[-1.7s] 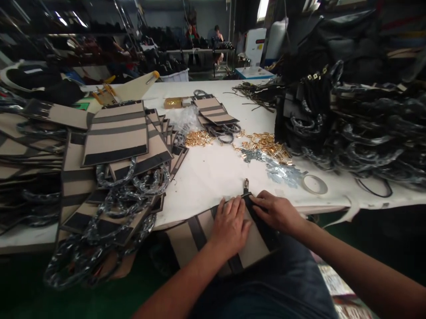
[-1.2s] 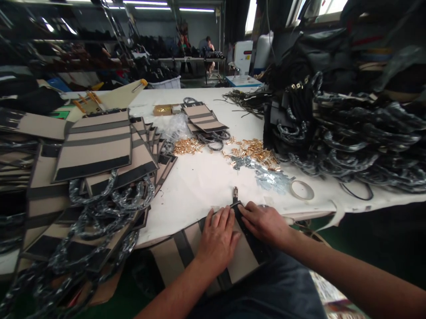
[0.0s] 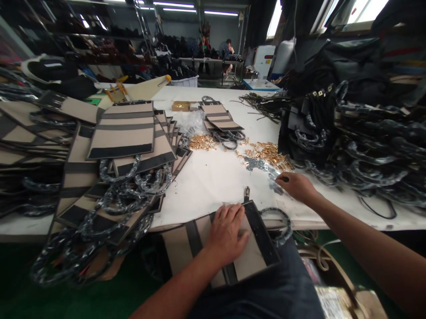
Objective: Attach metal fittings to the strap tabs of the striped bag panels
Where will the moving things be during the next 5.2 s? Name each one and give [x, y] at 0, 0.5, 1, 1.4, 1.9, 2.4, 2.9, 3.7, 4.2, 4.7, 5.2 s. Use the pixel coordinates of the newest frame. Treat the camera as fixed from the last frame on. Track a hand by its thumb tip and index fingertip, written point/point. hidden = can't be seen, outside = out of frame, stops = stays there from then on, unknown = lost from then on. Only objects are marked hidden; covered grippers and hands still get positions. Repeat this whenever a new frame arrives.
narrow silver backing plate: [278, 180] [245, 206] [246, 205] [248, 206] hidden hidden hidden hidden hidden hidden hidden
left hand: [247, 232]/[245, 208] [246, 230]/[246, 209] [246, 222]/[246, 208] [247, 213]/[247, 210] [249, 214]/[253, 213] [254, 225]/[252, 213] [255, 225]/[252, 213] [255, 226]/[253, 214] [255, 226]/[253, 214] [254, 223]/[253, 213] [255, 223]/[253, 212]
right hand: [277, 182]/[276, 184] [252, 209]/[246, 211] [253, 209]/[252, 211] [254, 210]/[252, 211] [266, 235]/[264, 236] [264, 234]/[264, 237] [264, 235]/[262, 235] [265, 235]/[265, 239] [271, 242]/[269, 239] [267, 273]/[264, 282] [274, 248]/[261, 257]

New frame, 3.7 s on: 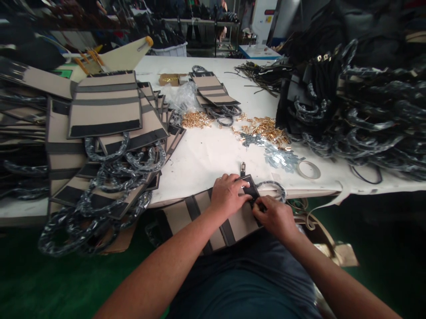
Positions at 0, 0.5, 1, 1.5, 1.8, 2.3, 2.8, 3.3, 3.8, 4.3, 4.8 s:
striped bag panel with wrapped handles: [210, 219] [208, 219] [213, 215] [215, 211] [215, 210] [215, 209] [217, 207] [218, 205] stops
hand tool with pale wrapped handle: hidden hidden [265, 233] [265, 228] [262, 223] [258, 220] [259, 221] [258, 220] [254, 220] [253, 219] [258, 220]
right hand: [258, 204]/[258, 207] [264, 209]/[262, 207] [259, 233]/[256, 241] [266, 213]/[254, 222] [264, 210]/[252, 221] [258, 205]/[248, 215] [259, 206]/[250, 218] [258, 204]/[249, 214] [256, 201]/[253, 213] [256, 201]/[254, 213] [260, 199]/[259, 211]

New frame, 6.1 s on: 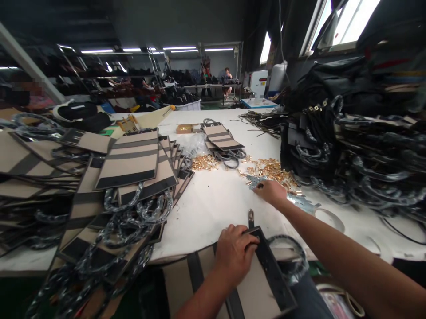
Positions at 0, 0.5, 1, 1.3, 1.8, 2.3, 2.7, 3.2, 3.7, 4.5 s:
striped bag panel with wrapped handles: [225, 284] [227, 286] [226, 290] [227, 289] [226, 289] [226, 288] [225, 289] [224, 289] [224, 287] [231, 290]
hand tool with pale wrapped handle: hidden hidden hidden hidden hidden hidden hidden hidden [299, 244] [273, 234]
square silver backing plate: hidden hidden [265, 185] [266, 197] [263, 256] [264, 255] [266, 259] [268, 264] stops
right hand: [255, 189]/[257, 189] [257, 189]/[259, 188] [264, 186]/[261, 181] [269, 196]/[267, 196] [270, 261]/[265, 264] [270, 259]/[265, 265] [271, 260]/[267, 264] [273, 270]/[268, 264] [292, 216]/[287, 220] [266, 224]/[268, 239]

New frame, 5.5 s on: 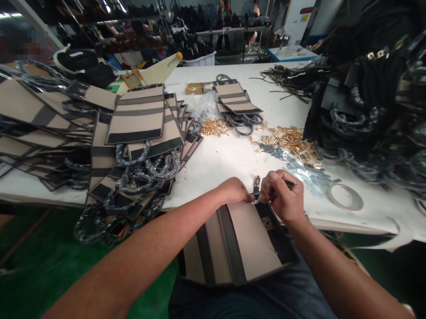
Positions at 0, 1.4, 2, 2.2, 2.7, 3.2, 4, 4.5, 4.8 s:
striped bag panel with wrapped handles: [233, 244] [229, 243] [229, 247] [230, 245] [227, 240] [226, 240] [217, 236] [214, 233] [212, 233]
hand tool with pale wrapped handle: [274, 190] [255, 201] [260, 198] [266, 194] [270, 193] [272, 189] [283, 272] [290, 261] [294, 254]
square silver backing plate: [268, 223] hidden hidden hidden [268, 226] [267, 224] [258, 217] [254, 218] [255, 220]
left hand: [256, 201]/[246, 202] [252, 201]/[240, 200] [253, 201]/[242, 203] [254, 200]/[244, 203] [272, 284]/[272, 237] [264, 277]/[272, 232] [252, 265]/[262, 226] [245, 262]/[258, 227] [248, 264]/[259, 226]
right hand: [269, 174]/[274, 191] [241, 196]/[251, 210] [256, 183]/[264, 201] [260, 182]/[268, 198] [260, 180]/[269, 194] [264, 173]/[272, 187] [274, 233]/[272, 244] unknown

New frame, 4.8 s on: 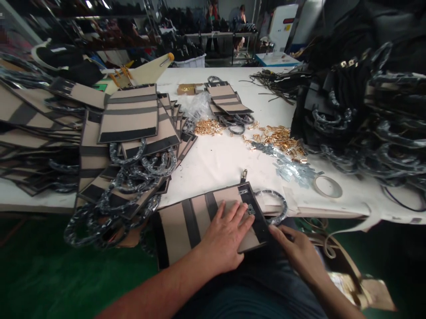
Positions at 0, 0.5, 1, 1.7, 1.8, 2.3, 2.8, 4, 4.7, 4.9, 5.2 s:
striped bag panel with wrapped handles: [210, 226] [211, 222] [212, 223] [211, 222] [212, 223] [209, 225] [210, 227] [208, 232] hidden hidden [300, 315]
hand tool with pale wrapped handle: [286, 238] [271, 202] [267, 199] [261, 198] [251, 201] [235, 216] [256, 200] [271, 273] hidden hidden hidden
right hand: [271, 226]/[277, 243] [274, 182]/[273, 198] [262, 182]/[264, 197] [254, 186]/[257, 201] [236, 193]/[245, 207] [218, 214]/[228, 225] [255, 181]/[258, 197] [268, 225]/[259, 233] unknown

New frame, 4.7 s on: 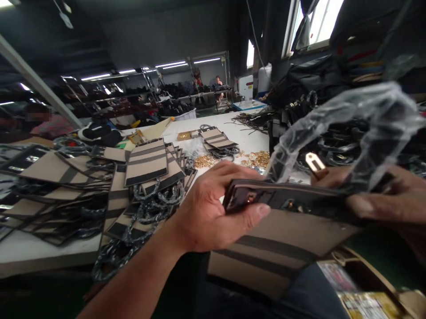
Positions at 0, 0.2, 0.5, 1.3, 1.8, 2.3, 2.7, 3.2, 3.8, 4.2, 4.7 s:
striped bag panel with wrapped handles: [283, 235] [308, 222] [264, 245] [242, 255] [246, 251] [234, 252] [264, 241] [274, 225] [269, 221] [271, 224] [270, 228]
hand tool with pale wrapped handle: hidden hidden hidden hidden hidden hidden hidden [249, 205] [240, 207] [236, 206] [232, 212]
square silver backing plate: hidden hidden hidden hidden hidden hidden [237, 236] [236, 223] [237, 221] [237, 224] hidden
left hand: [267, 214]/[268, 189] [267, 226]/[272, 220] [236, 222]/[243, 218] [212, 220]/[207, 223] [217, 218]/[211, 221] [221, 224]/[216, 219] [236, 239]/[244, 240] [235, 224]/[239, 227] [236, 221]/[239, 224] [236, 224]/[238, 225] [235, 226]/[239, 229]

